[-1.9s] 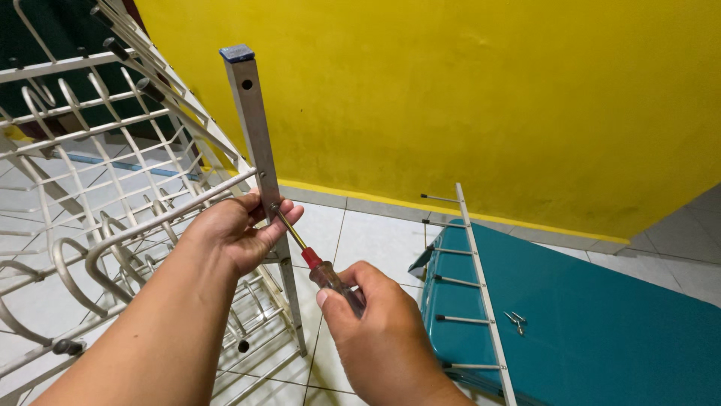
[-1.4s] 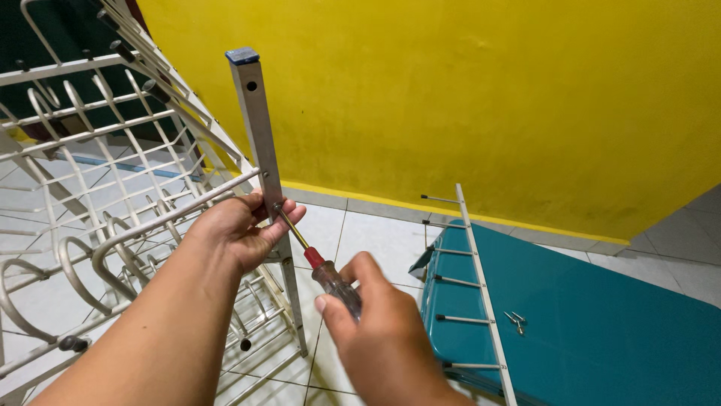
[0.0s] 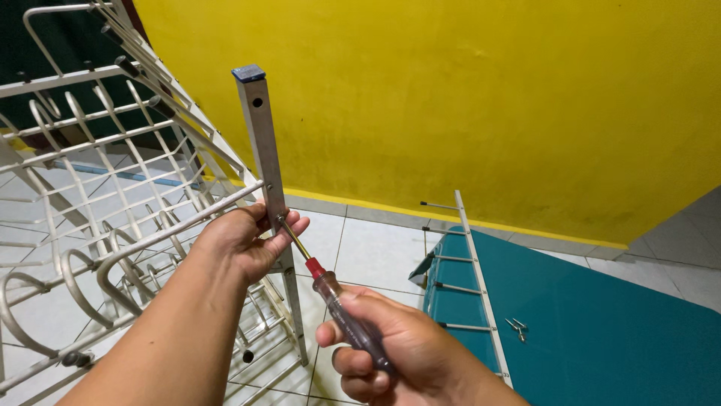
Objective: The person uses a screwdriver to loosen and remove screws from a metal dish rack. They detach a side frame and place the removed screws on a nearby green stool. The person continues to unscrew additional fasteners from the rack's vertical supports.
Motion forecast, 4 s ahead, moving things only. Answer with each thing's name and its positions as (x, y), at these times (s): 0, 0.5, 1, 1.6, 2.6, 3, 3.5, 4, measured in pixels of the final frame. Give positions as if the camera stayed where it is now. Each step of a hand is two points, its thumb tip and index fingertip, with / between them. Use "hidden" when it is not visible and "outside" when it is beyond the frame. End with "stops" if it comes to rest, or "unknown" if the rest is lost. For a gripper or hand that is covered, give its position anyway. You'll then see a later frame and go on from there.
right hand: (347, 296)/(330, 295) (346, 294)/(332, 302) (331, 308)/(345, 292) (331, 323)/(355, 309) (346, 290)/(334, 303) (348, 291)/(340, 308) (336, 297)/(331, 306) (333, 298)/(340, 309)

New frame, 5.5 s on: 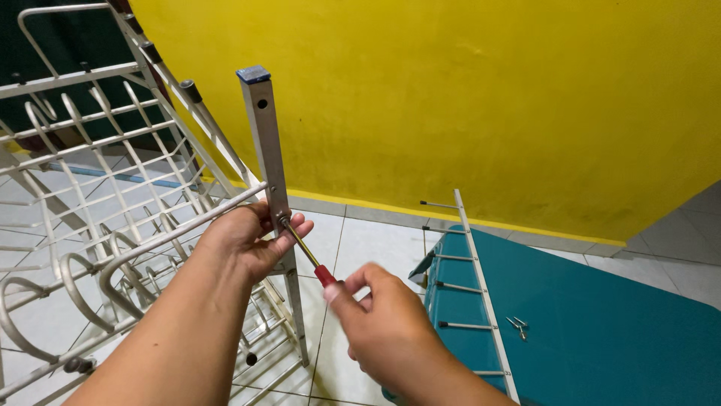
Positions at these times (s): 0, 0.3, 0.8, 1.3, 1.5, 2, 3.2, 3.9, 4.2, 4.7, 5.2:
screwdriver with red and clear handle: (332, 285) (332, 285) (333, 287) (334, 289) (331, 297) (333, 297) (343, 288) (335, 294) (335, 301) (339, 285) (340, 287)
right hand: (327, 291)/(346, 301) (337, 308)/(354, 302) (332, 307)/(351, 298) (329, 304)/(346, 297) (336, 287)/(327, 306) (336, 288)/(323, 303) (321, 301)/(340, 275) (322, 283)/(327, 298) (358, 288)/(328, 322) (337, 292)/(354, 302) (332, 303)/(344, 312)

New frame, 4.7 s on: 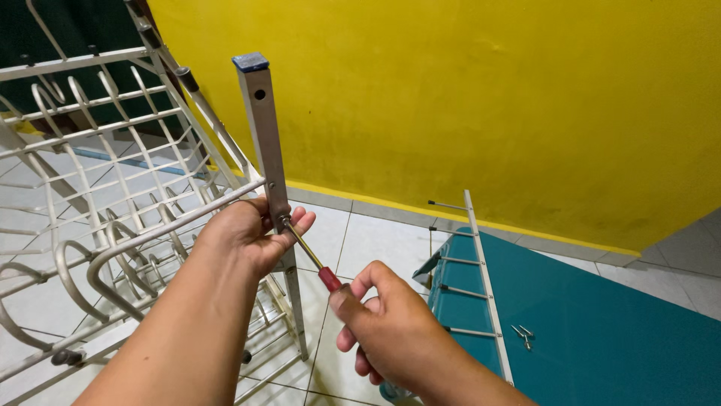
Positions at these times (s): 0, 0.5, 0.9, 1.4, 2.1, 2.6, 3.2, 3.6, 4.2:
right hand: (333, 295)/(350, 306) (326, 306)/(339, 315) (350, 298)/(341, 309) (335, 300)/(358, 310) (335, 310)/(357, 306) (327, 303)/(347, 311) (337, 297)/(360, 308) (325, 308)/(357, 292) (339, 304)/(354, 313)

